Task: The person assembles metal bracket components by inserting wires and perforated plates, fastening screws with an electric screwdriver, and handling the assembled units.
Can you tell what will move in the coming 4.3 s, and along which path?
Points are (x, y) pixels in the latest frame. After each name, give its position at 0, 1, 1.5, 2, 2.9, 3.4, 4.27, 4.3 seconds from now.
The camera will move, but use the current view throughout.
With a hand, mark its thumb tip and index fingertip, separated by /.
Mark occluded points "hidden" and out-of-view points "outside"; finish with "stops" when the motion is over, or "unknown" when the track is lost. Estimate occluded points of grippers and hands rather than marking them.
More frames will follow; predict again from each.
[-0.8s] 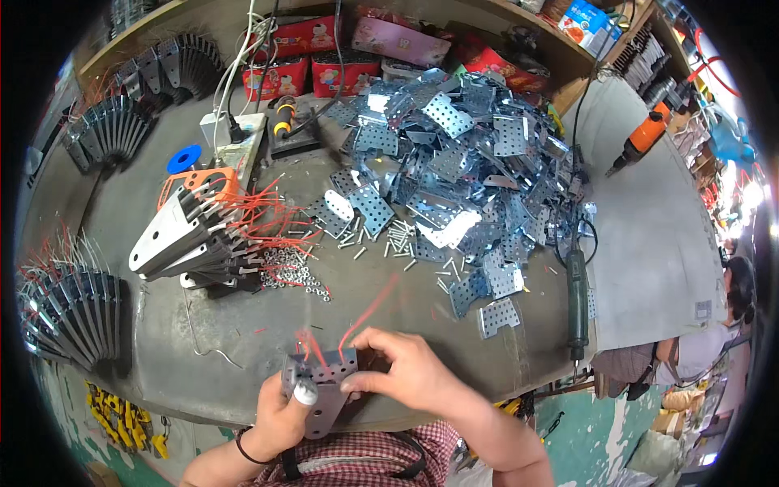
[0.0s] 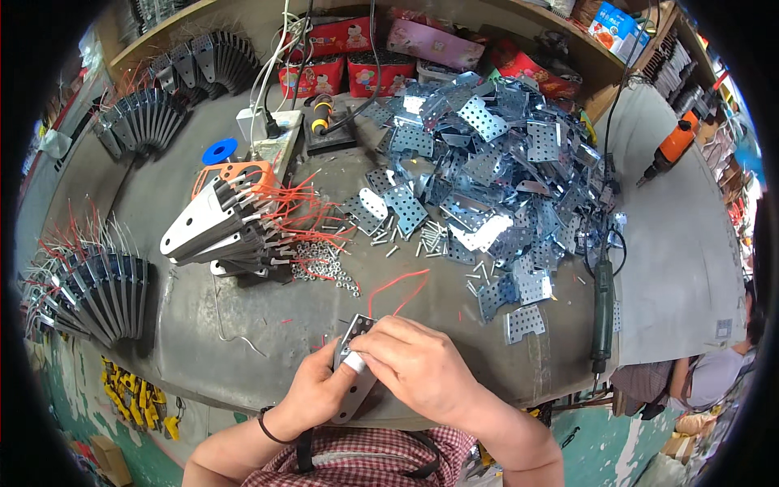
gray metal bracket with red wires: (353, 375) (470, 299) (473, 302) (408, 395) (410, 398) (420, 382) (378, 396) (378, 394)
perforated metal plate: hidden (438, 266) (396, 340) (386, 371) (395, 377) (397, 351) (373, 375) (373, 373)
dark green electric screwdriver: (602, 312) (602, 312) (602, 312) (602, 312) (602, 312) (602, 312) (539, 372) (529, 370)
left hand: (356, 358)/(364, 339) (426, 314)/(430, 268) (380, 345)/(395, 324) (370, 364)/(372, 339) (377, 382)/(398, 350) (392, 374)/(389, 347) (364, 390)/(362, 391) (369, 391)/(366, 392)
right hand: (371, 360)/(367, 348) (456, 334)/(488, 283) (463, 331)/(501, 283) (416, 421)/(407, 361) (425, 422)/(412, 359) (408, 414)/(428, 360) (562, 365)/(552, 331) (557, 371)/(541, 335)

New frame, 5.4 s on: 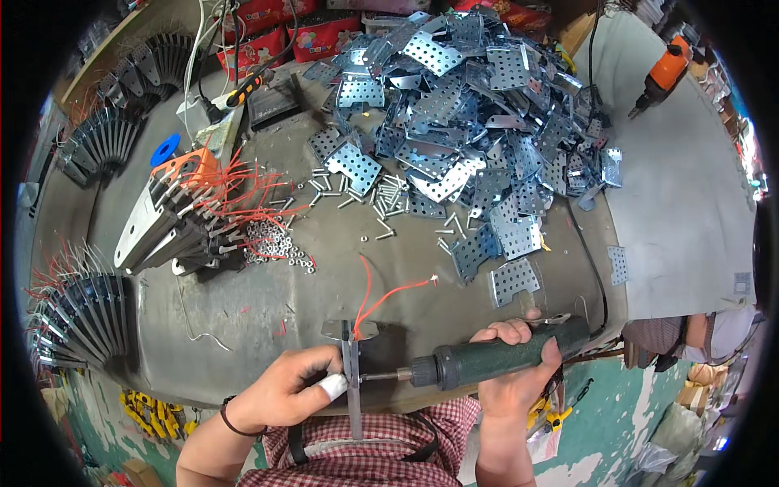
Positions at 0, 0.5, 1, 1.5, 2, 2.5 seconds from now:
small steel nuts: hidden hidden (291, 261) (291, 304) (290, 293) (290, 293)
left hand: (342, 384)/(332, 381) (339, 382)/(331, 380) (301, 318)/(312, 279) (280, 339)/(275, 317) (299, 346)/(300, 335) (332, 381)/(311, 367)

